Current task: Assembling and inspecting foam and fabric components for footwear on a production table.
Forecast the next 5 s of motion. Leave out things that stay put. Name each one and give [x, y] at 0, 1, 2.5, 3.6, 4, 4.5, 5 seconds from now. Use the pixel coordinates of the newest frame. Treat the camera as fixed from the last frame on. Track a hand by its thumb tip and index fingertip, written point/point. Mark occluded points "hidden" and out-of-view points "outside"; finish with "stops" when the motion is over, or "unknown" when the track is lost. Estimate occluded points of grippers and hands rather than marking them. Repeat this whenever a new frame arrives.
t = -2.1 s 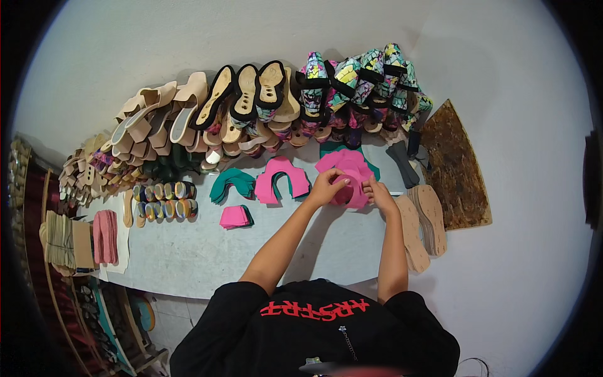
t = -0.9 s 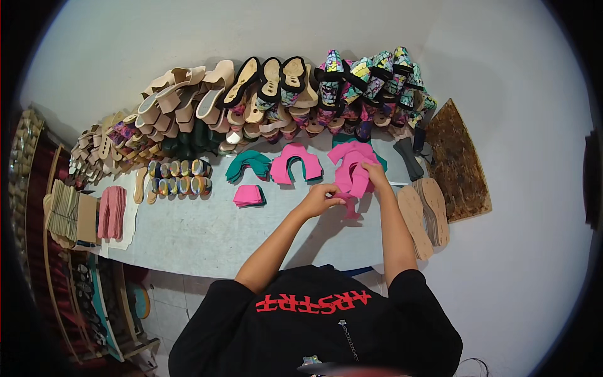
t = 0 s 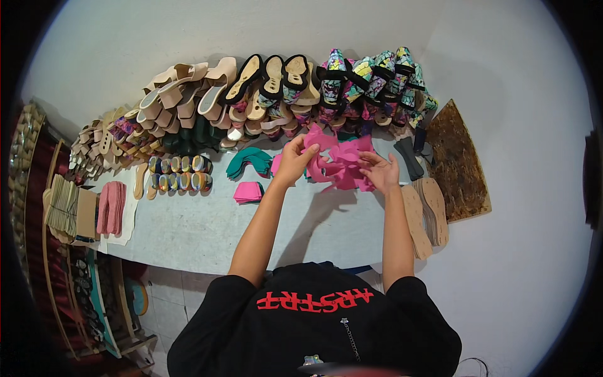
pink U-shaped fabric piece: [322, 156] [304, 152] [300, 150] stops
pink U-shaped fabric piece: hidden hidden hidden [355, 170] [356, 174] [351, 181] [348, 185]
left hand: [320, 146]/[320, 144] [303, 147]/[304, 144] [281, 156]/[281, 152] [350, 175]/[345, 161] [348, 175]/[346, 163] [350, 188]/[344, 178] [338, 197]/[333, 190]
right hand: [378, 158]/[367, 157] [346, 175]/[341, 168] [311, 155]/[314, 145] [362, 173]/[367, 163] [365, 175]/[369, 170] [360, 166]/[357, 162] [359, 161]/[357, 160]

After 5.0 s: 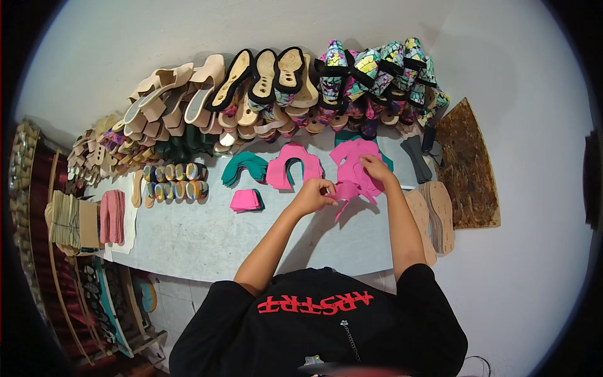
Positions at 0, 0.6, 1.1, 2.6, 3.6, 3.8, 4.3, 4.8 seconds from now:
pink U-shaped fabric piece: [347, 192] [313, 195] [288, 220] [264, 209] [254, 195] [257, 190] [225, 195] [246, 201]
pink U-shaped fabric piece: hidden hidden hidden [317, 230] [286, 214] [275, 218] [248, 243] [270, 246]
left hand: [336, 206]/[331, 199] [310, 207]/[312, 193] [287, 221]/[285, 216] [266, 201]/[265, 200] [242, 181]/[257, 180] [243, 179]/[257, 182] [209, 185]/[223, 190] [241, 208]/[247, 200]
right hand: [359, 160]/[357, 158] [337, 209]/[325, 186] [314, 226]/[298, 201] [290, 204]/[287, 189] [288, 212]/[287, 212] [285, 221]/[283, 222] [262, 249]/[258, 250] [280, 243]/[282, 236]

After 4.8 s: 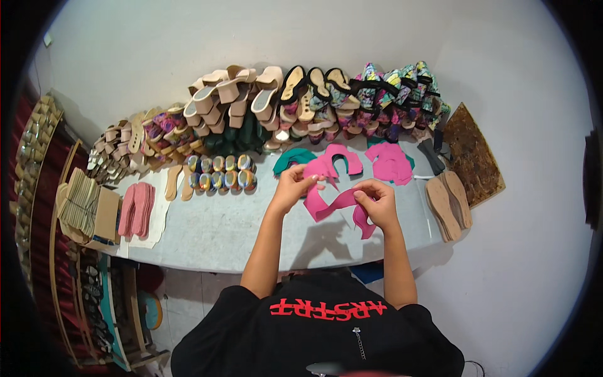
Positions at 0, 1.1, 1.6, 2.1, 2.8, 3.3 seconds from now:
pink U-shaped fabric piece: [318, 170] [332, 145] [338, 155] [339, 156] [341, 157] [344, 155]
pink U-shaped fabric piece: [345, 201] [380, 181] [369, 165] [364, 165] [372, 170] [380, 172]
left hand: [315, 175]/[318, 170] [323, 144]/[326, 139] [339, 145]/[345, 145] [342, 151]/[346, 145] [339, 153]/[345, 148] [344, 152]/[347, 150]
right hand: [355, 195]/[355, 190] [381, 164]/[380, 160] [349, 139]/[351, 137] [349, 143]/[351, 140] [359, 157]/[363, 155] [371, 158]/[375, 155]

